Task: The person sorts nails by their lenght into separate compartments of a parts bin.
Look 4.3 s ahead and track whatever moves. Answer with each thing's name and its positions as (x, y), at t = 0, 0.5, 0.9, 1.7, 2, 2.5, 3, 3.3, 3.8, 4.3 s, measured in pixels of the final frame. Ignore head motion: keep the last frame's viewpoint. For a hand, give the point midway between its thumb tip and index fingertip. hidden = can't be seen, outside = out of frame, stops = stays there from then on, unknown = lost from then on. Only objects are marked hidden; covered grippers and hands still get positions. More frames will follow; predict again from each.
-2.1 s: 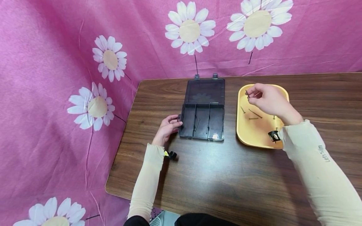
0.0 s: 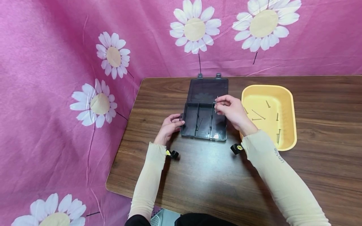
long metal nail: (217, 104) (214, 108) (212, 111) (210, 114) (210, 115) (209, 116) (203, 117) stops
right hand: (220, 104) (217, 107) (216, 109) (214, 112) (214, 113) (214, 113) (215, 111) (218, 109) (225, 105) (238, 100)

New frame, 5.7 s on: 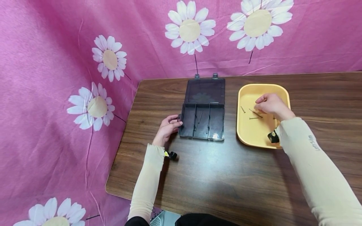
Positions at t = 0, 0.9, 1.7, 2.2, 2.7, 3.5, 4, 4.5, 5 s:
long metal nail: (255, 113) (255, 113) (256, 113) (256, 112) (257, 111) (260, 109) (261, 106) (262, 105) (263, 103)
right hand: (261, 105) (262, 113) (261, 117) (261, 116) (262, 115) (265, 110) (266, 106) (268, 104) (270, 102)

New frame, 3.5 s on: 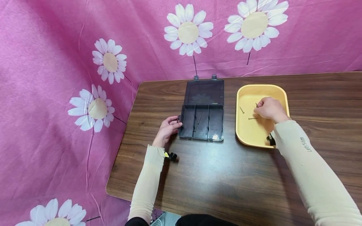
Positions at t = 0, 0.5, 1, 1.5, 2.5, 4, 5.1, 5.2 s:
long metal nail: (258, 109) (259, 106) (260, 105) (261, 103) (261, 99) (241, 104) (217, 110) (215, 112)
right hand: (263, 110) (264, 106) (266, 104) (267, 102) (267, 97) (245, 101) (220, 110) (219, 111)

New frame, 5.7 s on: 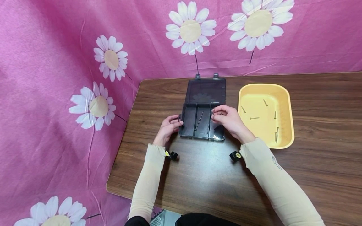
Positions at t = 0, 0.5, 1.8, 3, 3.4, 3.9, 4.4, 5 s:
long metal nail: (213, 116) (210, 120) (207, 125) stops
right hand: (216, 115) (213, 118) (212, 120) (233, 110) (247, 108) (266, 115) (270, 118) (270, 119)

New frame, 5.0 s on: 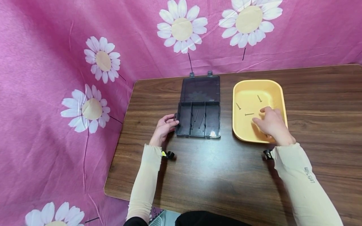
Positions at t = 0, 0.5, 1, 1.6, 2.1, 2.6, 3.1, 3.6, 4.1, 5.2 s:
long metal nail: hidden hidden (260, 128) (257, 128) (256, 127) (256, 123) (256, 121) (255, 118) (253, 112) (236, 106)
right hand: (263, 114) (267, 121) (267, 127) (264, 131) (263, 130) (264, 126) (263, 122) (260, 119) (258, 112) (240, 105)

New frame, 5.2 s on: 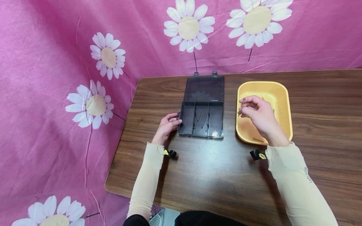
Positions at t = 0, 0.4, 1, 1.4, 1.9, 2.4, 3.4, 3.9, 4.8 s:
long metal nail: (242, 107) (229, 109) (215, 115) (209, 118) (205, 121) (204, 121) (198, 123) stops
right hand: (245, 106) (233, 109) (219, 111) (213, 115) (210, 117) (208, 118) (222, 112) (237, 107) (262, 122)

